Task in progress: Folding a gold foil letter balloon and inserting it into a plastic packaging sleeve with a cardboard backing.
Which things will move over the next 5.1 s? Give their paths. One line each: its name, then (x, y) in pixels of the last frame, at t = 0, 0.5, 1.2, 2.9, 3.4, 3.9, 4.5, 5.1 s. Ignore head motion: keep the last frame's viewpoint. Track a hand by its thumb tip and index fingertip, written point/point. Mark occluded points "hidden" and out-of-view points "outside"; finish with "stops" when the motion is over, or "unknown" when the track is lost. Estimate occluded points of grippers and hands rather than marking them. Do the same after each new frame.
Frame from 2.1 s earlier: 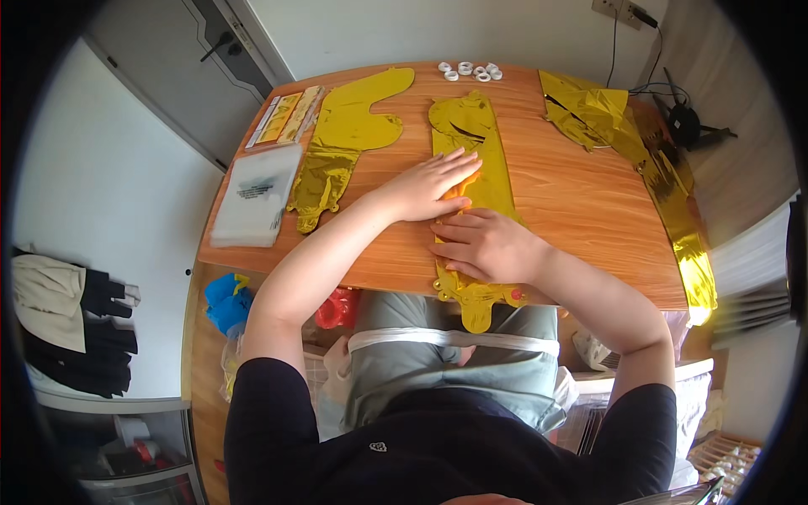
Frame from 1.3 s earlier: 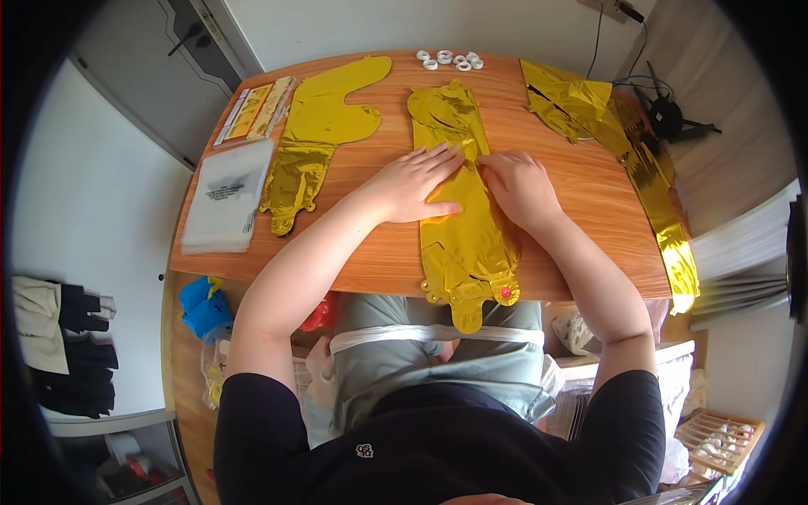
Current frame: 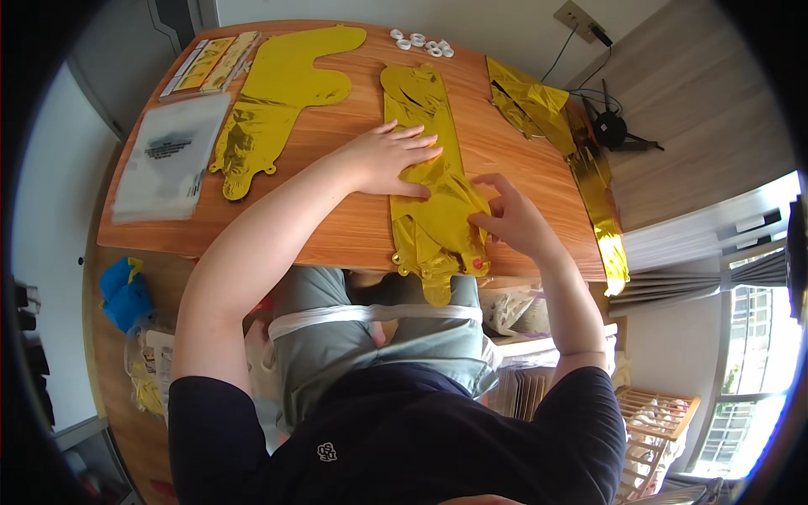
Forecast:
gold foil letter balloon: (432, 179) (427, 179) (427, 182) (425, 183) (427, 182) (428, 181) (426, 190) (436, 223)
right hand: (471, 218)/(475, 189) (481, 231)/(475, 192) (474, 222)/(455, 215) (451, 220)/(452, 183) (444, 245)/(445, 171) (482, 197)/(468, 181) (475, 217)/(460, 196) (472, 279)/(464, 242)

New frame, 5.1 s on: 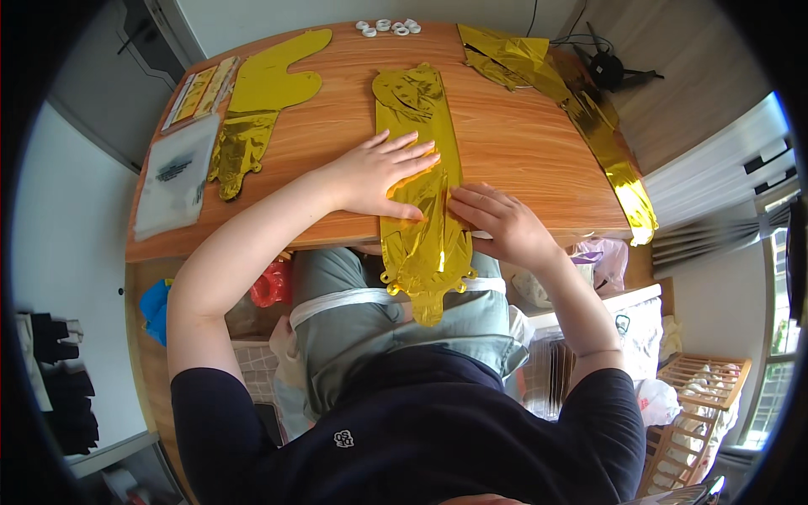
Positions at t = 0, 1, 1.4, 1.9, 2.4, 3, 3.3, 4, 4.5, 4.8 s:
left hand: (416, 220)/(434, 156) (393, 251)/(420, 212) (380, 235)/(418, 213) (388, 237)/(417, 215) (388, 237)/(417, 215) unknown
right hand: (471, 240)/(451, 200) (454, 246)/(434, 224) (474, 239)/(466, 215) (476, 241)/(471, 230) (479, 240)/(470, 231) (473, 234)/(460, 216) (472, 235)/(461, 218) (453, 255)/(434, 240) (449, 252)/(435, 235) (449, 249)/(434, 232)

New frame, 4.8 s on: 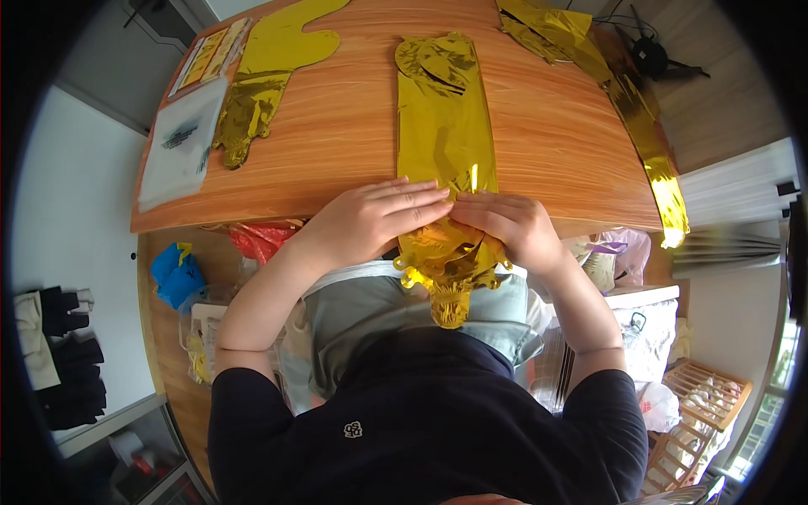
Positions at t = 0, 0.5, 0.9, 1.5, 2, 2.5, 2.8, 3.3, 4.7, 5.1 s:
gold foil letter balloon: (447, 167) (449, 143) (445, 116) (442, 114) (444, 115) (444, 117) (445, 115) (445, 113) (441, 113) (446, 125)
left hand: (397, 223)/(447, 203) (414, 193)/(432, 170) (425, 170)/(402, 101) (433, 233)/(434, 193) (435, 231)/(437, 192) (444, 232)/(443, 195) (445, 233)/(443, 195) (442, 237)/(444, 194) (470, 244)/(482, 179) (358, 154)/(388, 114)
right hand: (474, 231)/(459, 211) (484, 193)/(470, 160) (463, 154)/(474, 146) (464, 157)/(475, 147) (505, 164)/(512, 137) (500, 181)/(510, 160) (509, 187)/(514, 172) (498, 225)/(495, 197) (509, 215)/(511, 183) (497, 218)/(495, 198)

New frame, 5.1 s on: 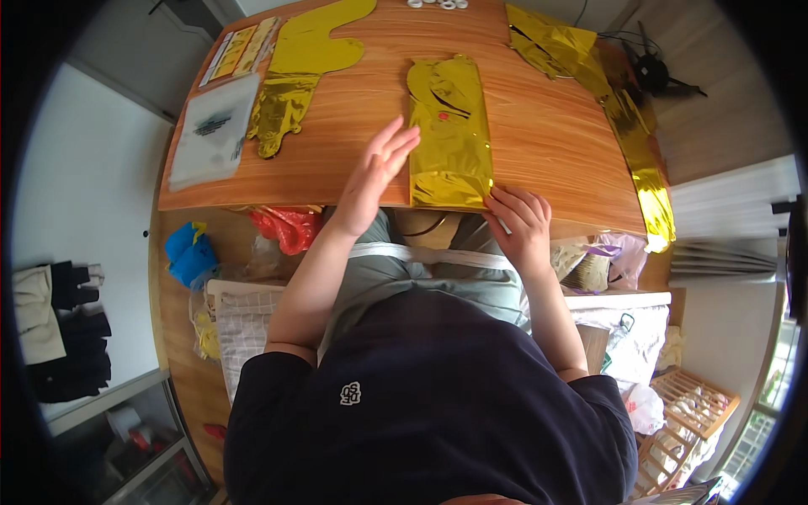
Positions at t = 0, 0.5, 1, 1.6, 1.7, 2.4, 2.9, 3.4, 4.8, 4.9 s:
gold foil letter balloon: (451, 133) (454, 148) (454, 156) (451, 167) (451, 167) (451, 168) (451, 167) (451, 168) (457, 136) (455, 134)
left hand: (379, 158)/(403, 123) (408, 218)/(436, 170) (402, 212)/(440, 170) (406, 208)/(435, 188) (408, 206)/(435, 187) (415, 213)/(435, 188) (417, 209)/(432, 187) (410, 206)/(431, 186) (423, 173)/(407, 124) (421, 169)/(405, 120)
right hand: (490, 214)/(489, 197) (500, 220)/(494, 204) (496, 215)/(481, 177) (496, 214)/(480, 187) (497, 213)/(480, 187) (493, 211)/(475, 183) (482, 208)/(473, 188) (493, 206)/(479, 185) (492, 171)/(514, 132) (490, 169)/(514, 130)

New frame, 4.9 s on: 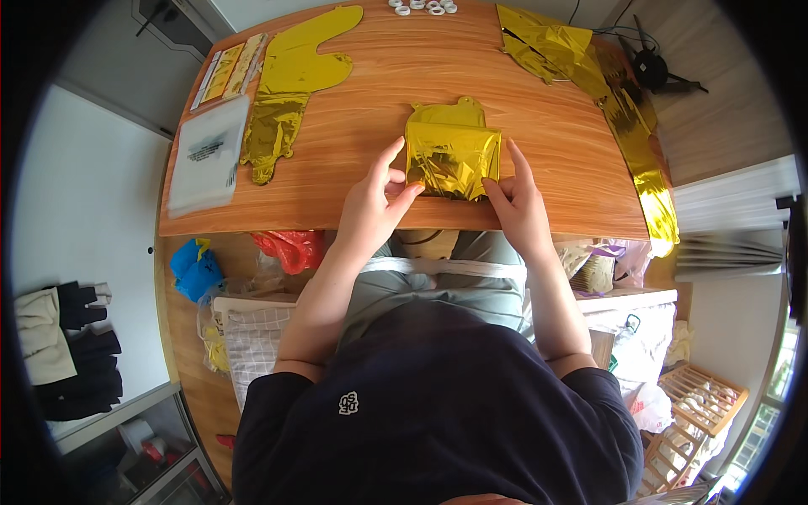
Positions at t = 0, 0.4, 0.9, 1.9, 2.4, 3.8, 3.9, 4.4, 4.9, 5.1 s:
left hand: (417, 190)/(399, 140) (416, 186)/(400, 137) (415, 190)/(392, 137) (460, 245)/(464, 193) (459, 245)/(462, 194) (413, 203)/(425, 134) (411, 206)/(423, 132) (404, 203)/(425, 123) (461, 182)/(453, 133) (463, 192)/(462, 137)
right hand: (488, 185)/(511, 143) (486, 182)/(504, 142) (482, 185)/(497, 145) (479, 226)/(478, 201) (479, 200)/(473, 179) (434, 180)/(446, 131) (432, 180)/(445, 132) (467, 194)/(467, 137) (462, 212)/(470, 145) (468, 208)/(483, 139)

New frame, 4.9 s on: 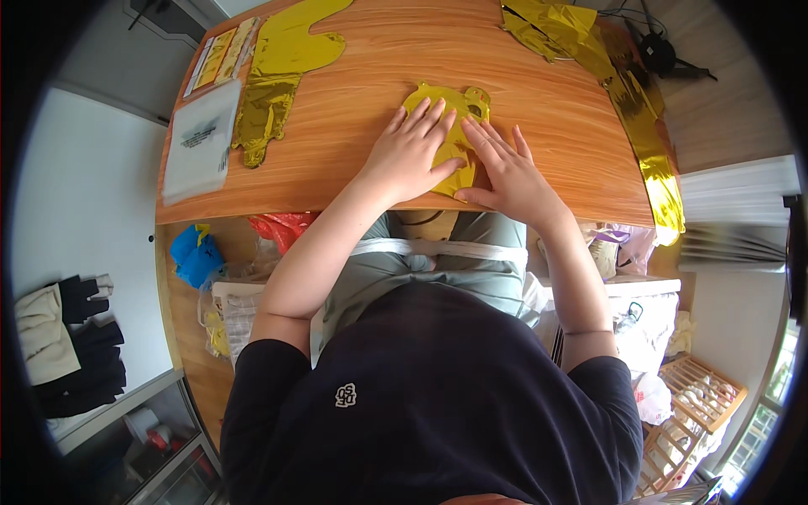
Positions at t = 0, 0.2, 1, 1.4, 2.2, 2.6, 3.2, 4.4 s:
gold foil letter balloon: (449, 141) (451, 140) (447, 137) (464, 118) (462, 134) (454, 142) (436, 186) (436, 183)
left hand: (458, 161)/(450, 110) (460, 172)/(459, 115) (462, 184)/(467, 121) (491, 180)/(487, 117) (477, 184)/(472, 118) (451, 139)/(442, 90) (396, 225)/(414, 182) (397, 190)/(393, 158)
right hand: (458, 192)/(467, 122) (465, 188)/(480, 116) (470, 198)/(488, 121) (496, 174)/(503, 128) (475, 203)/(497, 123) (472, 207)/(497, 119) (485, 233)/(477, 173) (490, 203)/(489, 187)

